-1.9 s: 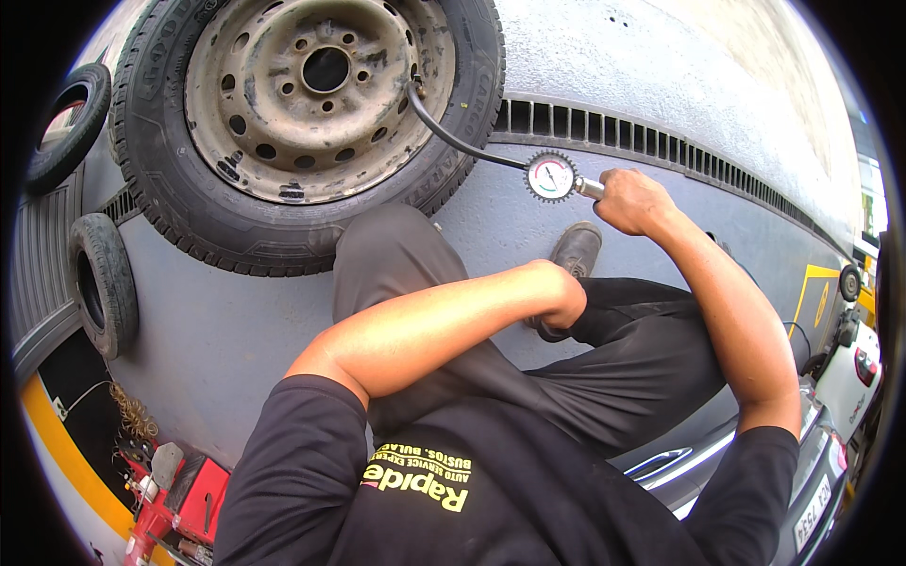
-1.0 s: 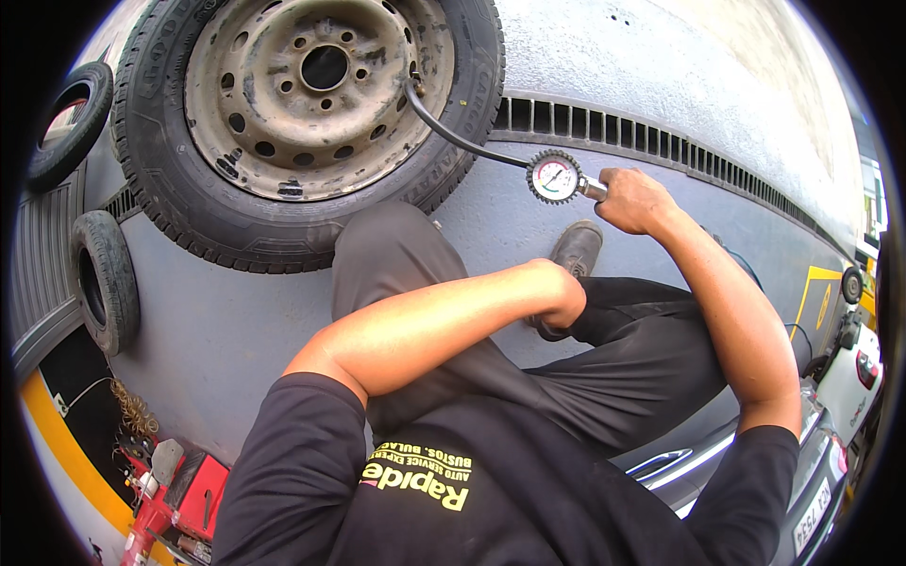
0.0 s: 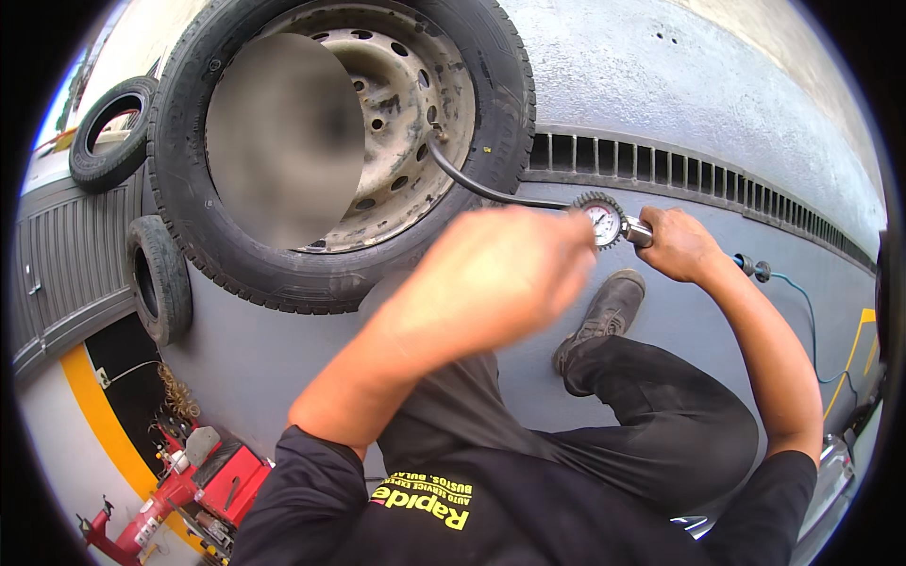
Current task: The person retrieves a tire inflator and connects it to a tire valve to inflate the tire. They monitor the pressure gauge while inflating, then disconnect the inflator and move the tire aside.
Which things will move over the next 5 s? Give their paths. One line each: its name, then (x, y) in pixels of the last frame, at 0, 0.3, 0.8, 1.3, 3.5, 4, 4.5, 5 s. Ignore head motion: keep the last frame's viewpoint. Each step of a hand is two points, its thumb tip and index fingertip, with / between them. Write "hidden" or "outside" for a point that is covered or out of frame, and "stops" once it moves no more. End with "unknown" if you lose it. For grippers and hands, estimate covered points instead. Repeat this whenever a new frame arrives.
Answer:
black tire on dirty steel rim: (337, 120) (337, 120) (337, 120) (337, 120) outside outside outside outside
tire inflator with gauge and hose: (602, 222) (577, 232) (578, 240) hidden (615, 291) stops
left hand: (573, 264)/(553, 255) (435, 136)/(427, 127) (428, 165)/(413, 157) (745, 295)/(735, 285) unknown
right hand: (645, 242)/(651, 234) (637, 250)/(636, 245) (624, 258)/(618, 247) (651, 279)/(646, 251) outside/(707, 57) unknown

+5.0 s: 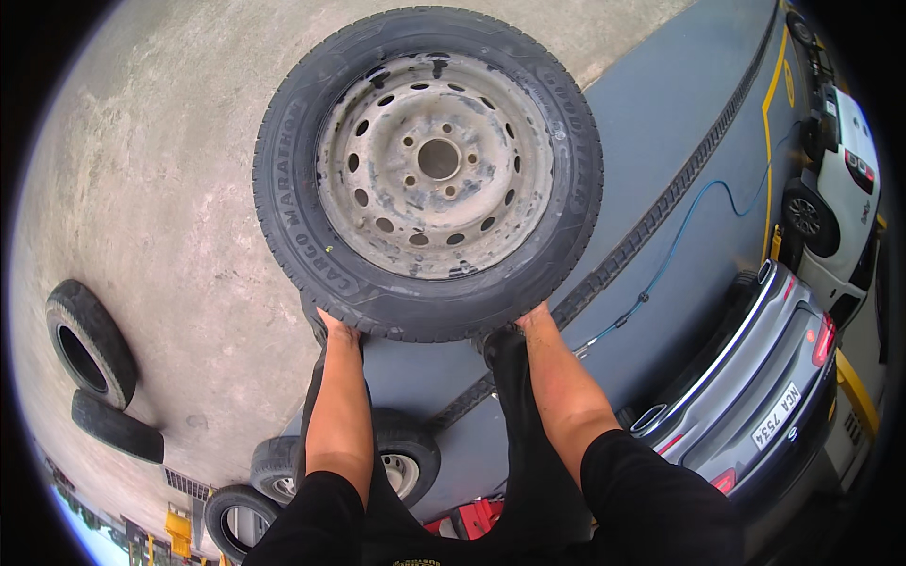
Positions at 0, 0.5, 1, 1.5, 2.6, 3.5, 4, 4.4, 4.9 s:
tire inflator with gauge and hose: (578, 354) (578, 354) (578, 354) (578, 354) (578, 354) (561, 351) (556, 483) (536, 511) (466, 520)
left hand: (319, 283)/(335, 268) (324, 297)/(331, 298) outside unknown
right hand: (543, 262)/(510, 255) (525, 261)/(501, 263) (618, 350)/(605, 345) (608, 429)/(601, 423) (604, 454)/(605, 445) (571, 345)/(567, 331) (570, 474)/(564, 457) (556, 494)/(557, 475) (480, 526)/(475, 509)

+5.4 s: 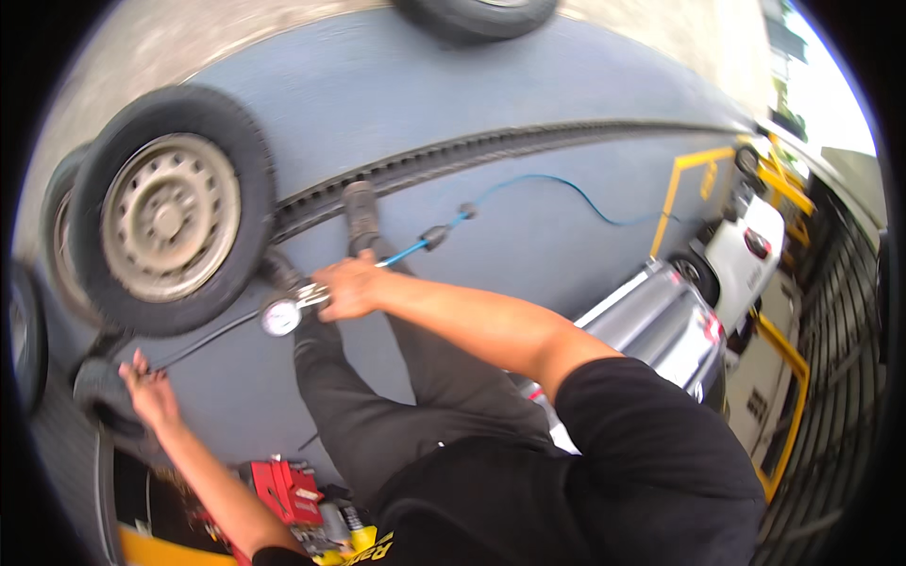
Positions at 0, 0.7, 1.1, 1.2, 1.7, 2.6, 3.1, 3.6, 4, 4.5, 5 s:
tire inflator with gauge and hose: (282, 317) (295, 227) (285, 236) (289, 234) (284, 236) (292, 230) (303, 229) (290, 242) stops
left hand: (124, 366)/(141, 345) (197, 254)/(209, 247) (195, 255)/(206, 247) (198, 255)/(210, 246) (191, 262)/(200, 250) (203, 258)/(212, 248) (212, 248)/(216, 243) (201, 256)/(207, 246) stops
right hand: (330, 313)/(326, 285) (358, 220)/(369, 199) (345, 228)/(357, 204) (349, 226)/(358, 201) (345, 229)/(354, 206) (335, 224)/(353, 207) (341, 228)/(350, 216) (339, 234)/(349, 222) stops

